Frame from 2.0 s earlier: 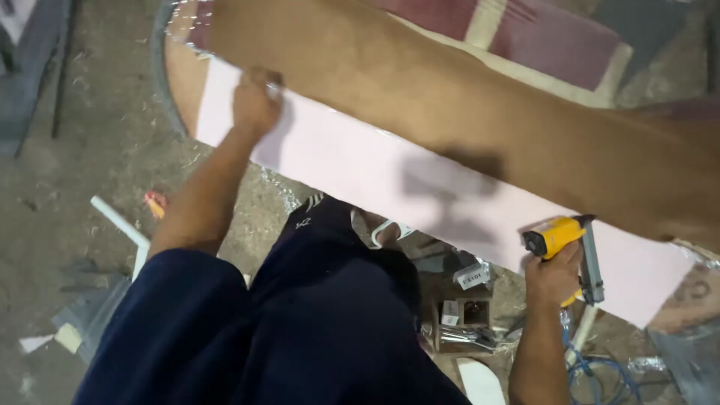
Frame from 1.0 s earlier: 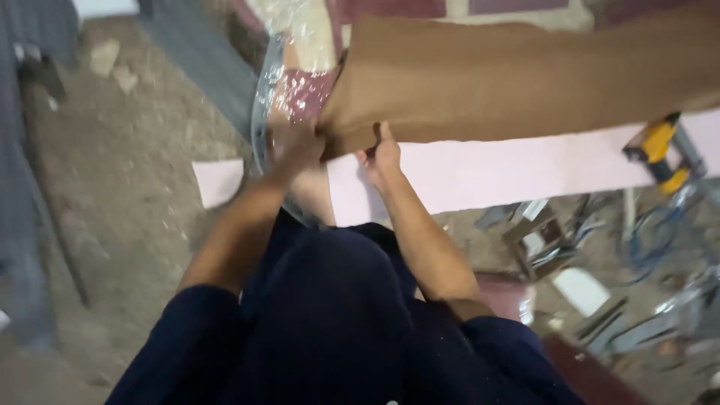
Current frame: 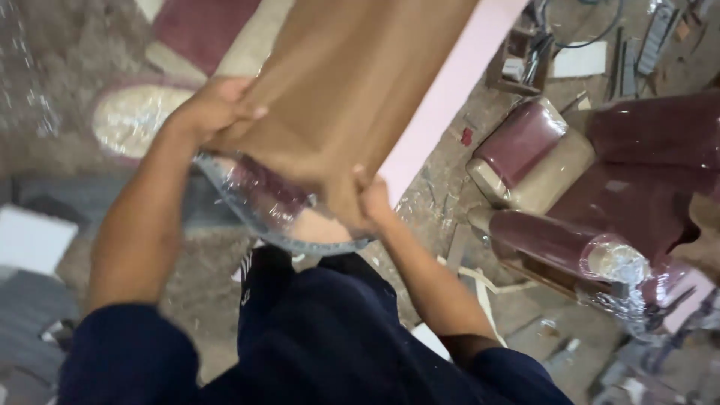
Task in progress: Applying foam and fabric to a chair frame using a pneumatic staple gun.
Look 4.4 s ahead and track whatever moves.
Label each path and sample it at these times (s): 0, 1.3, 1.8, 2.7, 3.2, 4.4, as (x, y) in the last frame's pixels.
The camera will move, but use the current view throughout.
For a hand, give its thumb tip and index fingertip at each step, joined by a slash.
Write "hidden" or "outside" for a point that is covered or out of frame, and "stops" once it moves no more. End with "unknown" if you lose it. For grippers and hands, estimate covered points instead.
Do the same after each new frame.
brown fabric sheet: (360, 84) (295, 84) (289, 105) (270, 108) (269, 112) (372, 2)
left hand: (264, 113)/(273, 89) (314, 161)/(307, 164) (308, 176)/(315, 174) (325, 159)/(339, 141) (324, 178)/(344, 146) (336, 138)/(344, 127)
right hand: (359, 167)/(351, 168) (324, 150)/(314, 159) (322, 162)/(309, 169) (317, 172)/(309, 181) (318, 181)/(305, 191) outside

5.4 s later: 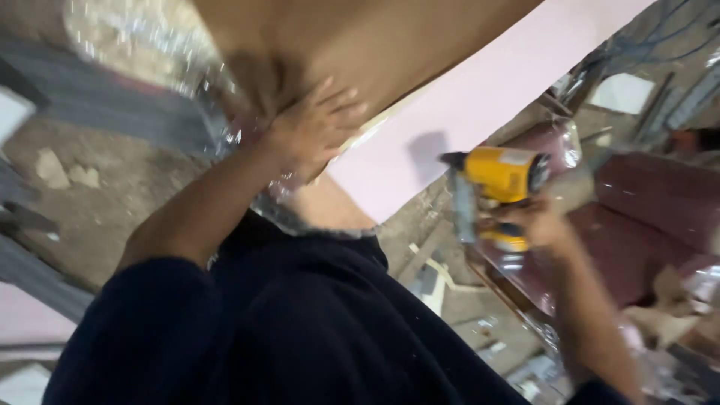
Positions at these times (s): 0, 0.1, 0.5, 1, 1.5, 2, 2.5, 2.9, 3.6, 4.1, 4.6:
yellow pneumatic staple gun: (497, 191) (449, 202) (388, 166) (379, 163) (368, 167) (366, 167) (369, 169) (365, 170) (353, 179) (344, 182) (447, 241)
brown fabric sheet: (371, 45) (372, 50) (386, 62) (387, 73) (384, 75) (389, 81) (340, 107) (340, 109) (347, 102) (350, 102) (373, 42)
left hand: (340, 152)/(360, 129) (344, 148)/(363, 127) (340, 144)/(361, 121) (338, 146)/(361, 124) (326, 149)/(354, 127) (328, 148)/(358, 125) (315, 169)/(316, 147) (308, 162)/(309, 152) (312, 160)/(309, 160) (308, 168)/(308, 159) (367, 143)/(369, 116)
right hand: (502, 212)/(497, 186) (452, 223)/(444, 196) (386, 187)/(382, 169) (378, 185)/(374, 168) (373, 191)/(374, 191) (370, 192)/(364, 176) (370, 191)/(365, 177) (369, 194)/(358, 174) (356, 202)/(349, 185) (350, 207)/(346, 198) (433, 260)/(435, 249)

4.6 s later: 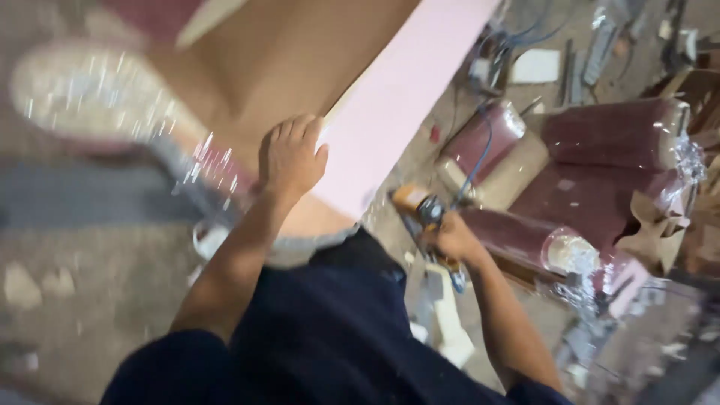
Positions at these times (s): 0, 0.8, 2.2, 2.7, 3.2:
yellow pneumatic staple gun: (425, 216) (566, 142) outside stops
brown fabric sheet: (304, 62) outside outside outside outside
left hand: (326, 149)/(319, 125) (362, 8)/outside unknown
right hand: (421, 240)/(419, 231) (547, 165)/(548, 164) outside outside outside

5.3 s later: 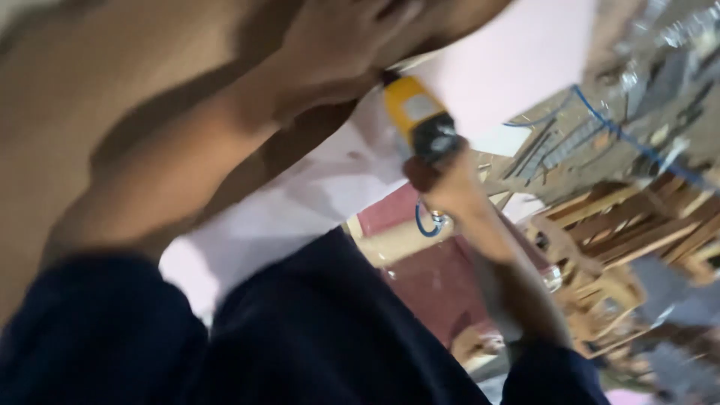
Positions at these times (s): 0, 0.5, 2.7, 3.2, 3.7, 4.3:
yellow pneumatic staple gun: (419, 121) (603, 41) (539, 65) (523, 89) (483, 114) (477, 113)
brown fabric sheet: hidden (228, 26) hidden (202, 68) (182, 90) (172, 103)
right hand: (420, 166)/(427, 162) (576, 82)/(585, 47) (523, 105)/(521, 70) (503, 125)/(502, 91) (467, 144)/(467, 127) (455, 152)/(455, 137)

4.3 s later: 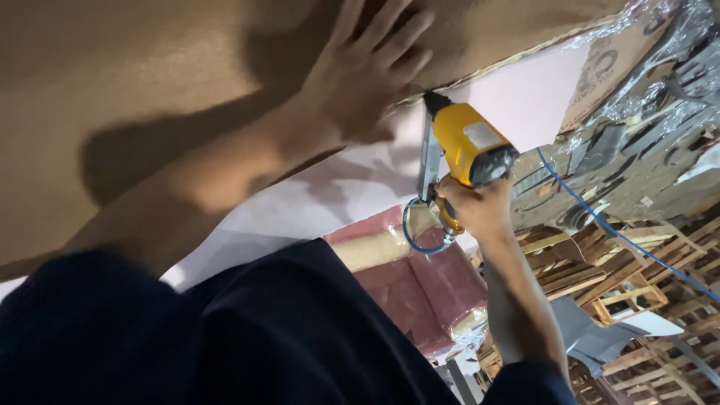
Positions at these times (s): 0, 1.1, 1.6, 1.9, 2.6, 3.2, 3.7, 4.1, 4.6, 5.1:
yellow pneumatic staple gun: (467, 152) (412, 168) (378, 181) (370, 184) (346, 185) (399, 225) (368, 192) (363, 187) (365, 186) (354, 192)
brown fabric sheet: (169, 84) (116, 112) (103, 118) (91, 124) (63, 138) (3, 178) (33, 158) (48, 143) (55, 137) (56, 142)
left hand: (398, 124)/(425, 53) (345, 131)/(349, 75) (331, 122)/(348, 75) (313, 122)/(348, 74) (306, 159)/(318, 102) (258, 131)/(241, 127) (278, 155)/(251, 157) (269, 157)/(256, 160) (256, 151)/(260, 150) (262, 152)/(256, 159)
right hand: (444, 185)/(447, 171) (401, 206)/(402, 203) (365, 217)/(365, 212) (359, 214)/(353, 209) (344, 212)/(342, 201) (380, 242)/(382, 239) (351, 223)/(348, 200) (346, 223)/(347, 192) (349, 217)/(350, 186) (340, 224)/(340, 200)

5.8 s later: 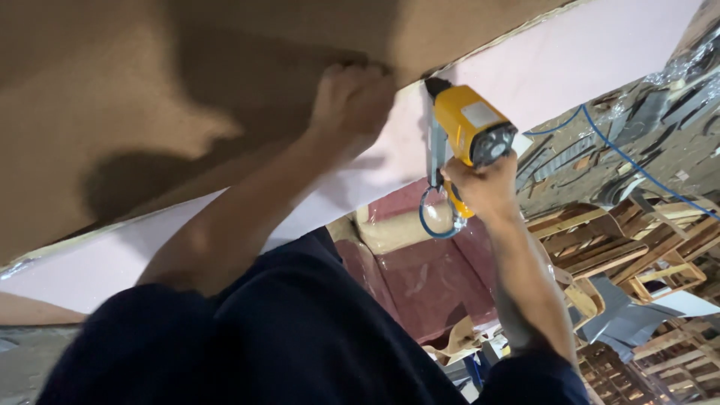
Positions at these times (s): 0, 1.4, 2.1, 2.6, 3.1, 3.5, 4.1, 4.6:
yellow pneumatic staple gun: (467, 132) (457, 133) (437, 144) (468, 139) (479, 123) (477, 119) (469, 173) (436, 172)
brown fabric sheet: (214, 90) (202, 99) (198, 101) (198, 92) (199, 96) (192, 101) (129, 100) (92, 118)
left hand: (387, 100)/(385, 102) (368, 99)/(366, 106) (364, 96)/(366, 99) (364, 96)/(363, 98) (368, 95)/(362, 100) (370, 94)/(364, 99) (337, 118)/(329, 120) (328, 101)/(321, 95)
right hand: (451, 165)/(453, 153) (439, 169)/(441, 161) (425, 175)/(427, 163) (443, 173)/(449, 152) (459, 156)/(462, 135) (458, 154)/(459, 125) (444, 203)/(446, 184) (418, 203)/(419, 191)

